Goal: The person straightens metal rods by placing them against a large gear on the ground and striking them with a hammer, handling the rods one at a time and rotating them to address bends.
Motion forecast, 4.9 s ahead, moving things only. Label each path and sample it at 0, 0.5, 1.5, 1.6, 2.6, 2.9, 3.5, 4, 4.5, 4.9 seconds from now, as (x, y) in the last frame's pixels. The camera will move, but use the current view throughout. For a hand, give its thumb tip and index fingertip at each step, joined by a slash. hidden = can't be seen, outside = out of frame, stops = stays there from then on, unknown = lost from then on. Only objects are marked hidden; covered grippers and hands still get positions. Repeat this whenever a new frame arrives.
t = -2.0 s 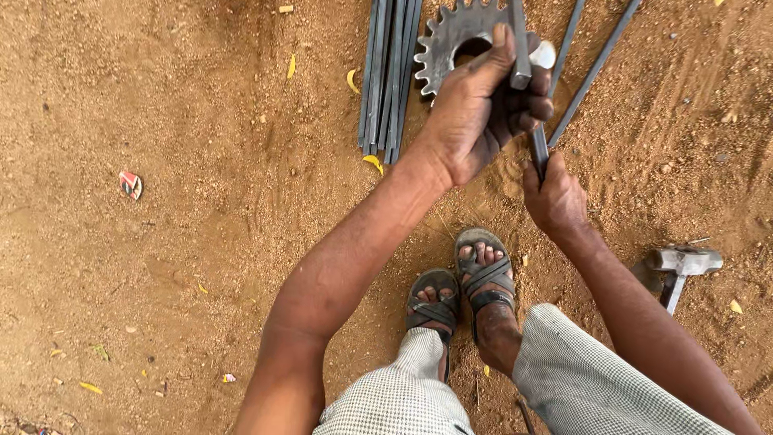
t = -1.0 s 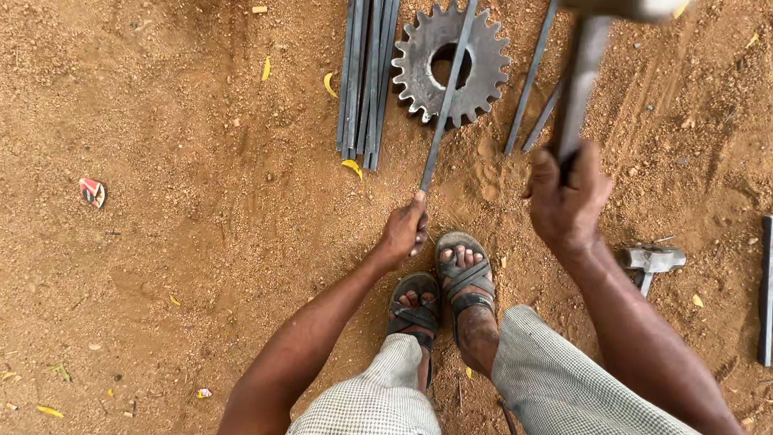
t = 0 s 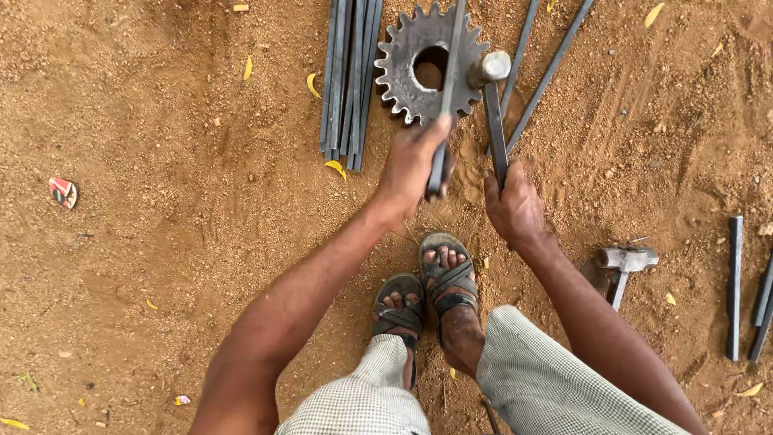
small hammer with dark metal handle: (494, 115) (499, 131) (526, 89) (604, 75) (487, 118) (493, 125) (497, 140) (497, 144) (490, 112) (486, 119)
square steel rod: (452, 73) (470, 66) (435, 103) (435, 102) (448, 76) (461, 71) (463, 90) (436, 89) (414, 88) (338, 48)
left hand: (441, 121)/(453, 142) (446, 38)/(475, 79) (411, 208)/(410, 231) (407, 211)/(408, 241) (435, 114)/(451, 131) (439, 49)/(478, 93) (463, 63)/(464, 89) (466, 64)/(479, 84) (425, 110)/(431, 123) (388, 126)/(334, 71)
right hand: (493, 174)/(504, 177) (492, 186)/(502, 185) (519, 174)/(523, 173) (551, 167)/(553, 151) (491, 178)/(499, 183) (492, 178)/(501, 183) (493, 177)/(501, 183) (491, 175)/(502, 181) (491, 177)/(503, 179) (492, 182)/(499, 187)

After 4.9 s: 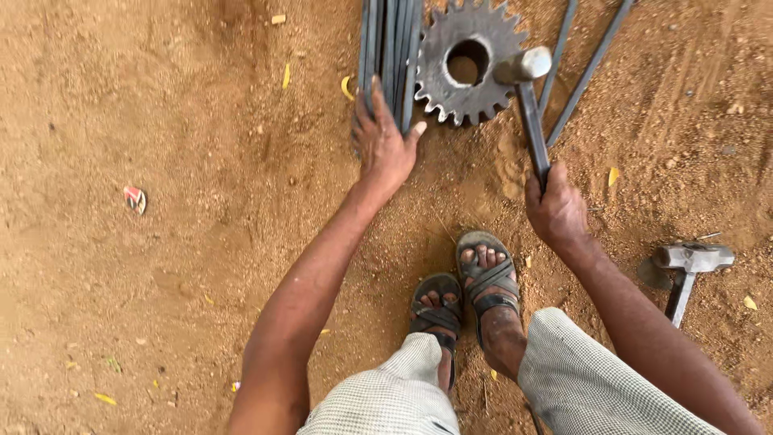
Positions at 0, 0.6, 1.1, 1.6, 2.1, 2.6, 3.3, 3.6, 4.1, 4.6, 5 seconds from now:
small hammer with dark metal handle: (529, 111) (531, 145) (572, 221) (578, 224) (578, 231) (532, 154) (527, 156) (527, 154) (528, 152) (529, 152) (564, 106)
square steel rod: (565, 24) (565, 24) outside outside (499, 43) outside outside outside outside (479, 6) (459, 49)
left hand: (424, 125)/(369, 74) (498, 110)/(491, 103) (551, 117)/(546, 115) (573, 117)/(561, 120) (479, 152)/(468, 141) (518, 3)/(548, 5) outside/(517, 7) outside/(505, 13) outside/(504, 26) (467, 39)/(484, 48) (423, 160)/(408, 128)
right hand: (537, 178)/(545, 183) (539, 205)/(544, 214) (575, 264)/(579, 273) (576, 270)/(579, 277) (571, 283)/(580, 293) (543, 208)/(550, 217) (537, 206)/(548, 216) (536, 204)/(547, 214) (536, 202)/(548, 212) (536, 204)/(549, 215) (563, 186)/(576, 199)

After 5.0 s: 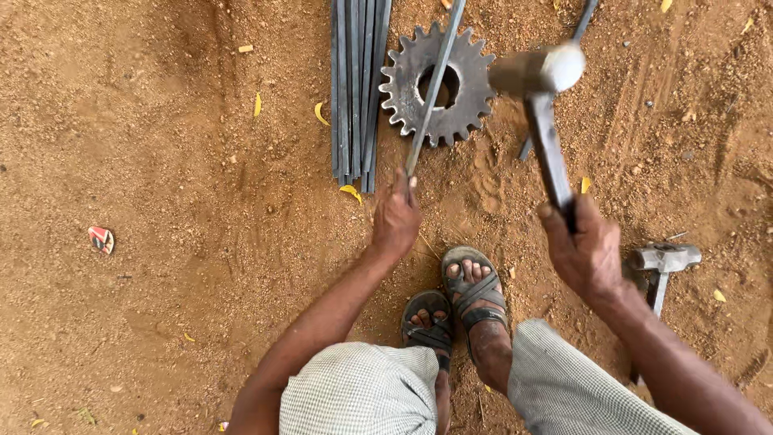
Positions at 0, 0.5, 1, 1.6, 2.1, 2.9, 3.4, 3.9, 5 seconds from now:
small hammer with dark metal handle: (545, 133) (514, 96) (502, 108) (507, 138) (508, 141) (511, 134) (511, 131) (511, 131) (507, 110)
square steel rod: (437, 79) (453, 83) (445, 82) (484, 59) (481, 66) (482, 66) (478, 67) (472, 69) (451, 81)
left hand: (410, 188)/(393, 158) (422, 194)/(406, 163) (420, 213)/(406, 189) (475, 96)/(512, 90) (461, 65)/(500, 63) (458, 58)/(494, 75) (455, 61)/(485, 73) (450, 58)/(483, 67) (448, 161)/(456, 180)
right hand: (551, 211)/(564, 222) (528, 169)/(539, 180) (520, 175)/(532, 185) (513, 187)/(523, 195) (510, 184)/(524, 193) (514, 181)/(525, 189) (515, 180)/(527, 186) stops

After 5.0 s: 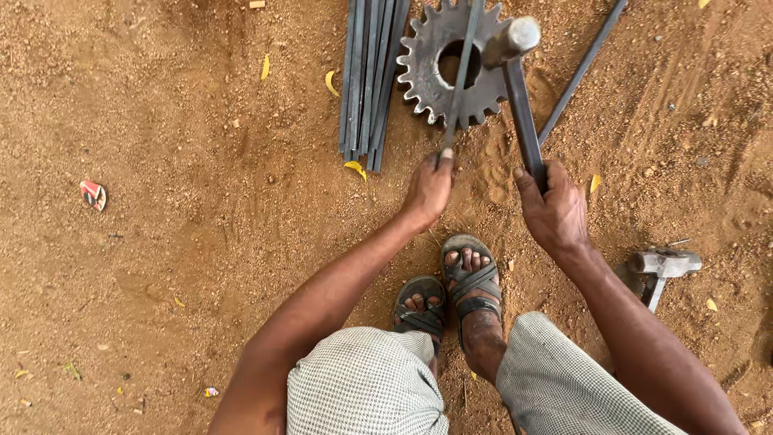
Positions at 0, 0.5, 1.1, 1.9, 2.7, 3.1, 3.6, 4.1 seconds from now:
small hammer with dark metal handle: (518, 99) (493, 100) (520, 112) (525, 118) (509, 90) (529, 80) (488, 127) (498, 157)
square steel rod: (464, 63) (459, 69) (481, 51) (480, 57) (447, 107) (435, 119) (447, 102) (482, 83)
left hand: (452, 147)/(458, 167) (437, 144)/(446, 177) (473, 88)/(496, 90) (472, 44)/(495, 67) (411, 223)/(407, 209) (402, 241)/(394, 221) (410, 217)/(425, 213) (462, 90)/(508, 88)
right hand: (522, 173)/(534, 180) (510, 165)/(523, 173) (521, 176)/(530, 186) (521, 173)/(533, 180) (516, 153)/(526, 163) (521, 149)/(531, 158) (505, 189)/(516, 196) (500, 193)/(511, 201)

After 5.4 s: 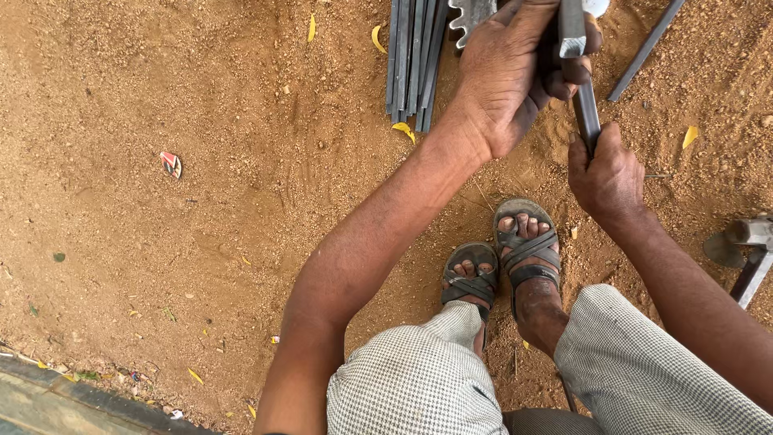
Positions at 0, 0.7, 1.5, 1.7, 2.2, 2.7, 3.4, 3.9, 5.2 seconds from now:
small hammer with dark metal handle: (583, 97) (595, 46) (616, 45) (607, 50) (617, 50) (616, 41) (610, 48) (595, 166) (612, 177)
square steel rod: (571, 18) (523, 50) (516, 47) (532, 23) outside outside outside hidden hidden
square steel rod: (652, 39) (652, 39) (652, 39) (652, 39) (652, 39) (652, 39) (652, 39) (652, 39) outside
left hand: outside/(584, 13) (485, 173)/(483, 203) (477, 178)/(484, 207) (501, 139)/(516, 151) outside outside (472, 69)/(425, 3) (663, 76)/(644, 73) (526, 114)/(522, 146)
right hand: (581, 140)/(595, 145) (593, 140)/(607, 150) (616, 134)/(628, 143) (606, 131)/(620, 140) (610, 126)/(622, 133) (605, 122)/(619, 131) (608, 126)/(619, 136) (594, 226)/(597, 233) (606, 243)/(621, 240)

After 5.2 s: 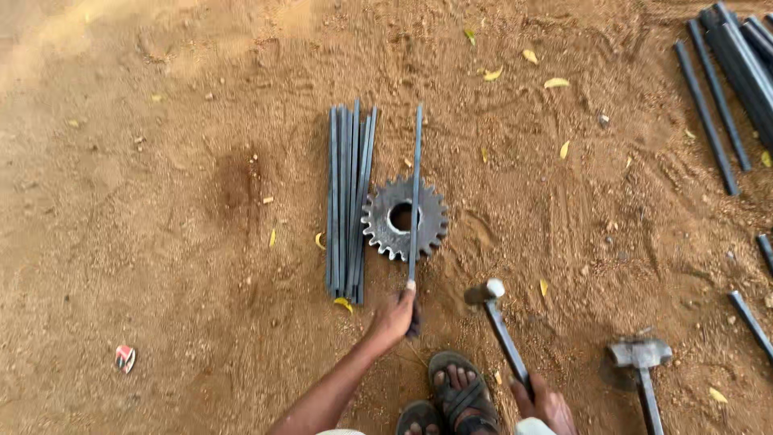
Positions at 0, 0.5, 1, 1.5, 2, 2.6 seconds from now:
small hammer with dark metal handle: (499, 324) (455, 254) stops
square steel rod: (415, 199) (415, 202) (409, 173) (416, 194) (411, 198) (407, 202)
left hand: (413, 284)/(418, 307) (413, 284)/(423, 286) (390, 204)/(412, 211) (376, 200)/(405, 201) (370, 199)/(396, 201) (361, 197)/(381, 211)
right hand: (514, 382)/(526, 378) (476, 306)/(488, 315) (470, 299)/(479, 310) (464, 297)/(478, 306) stops

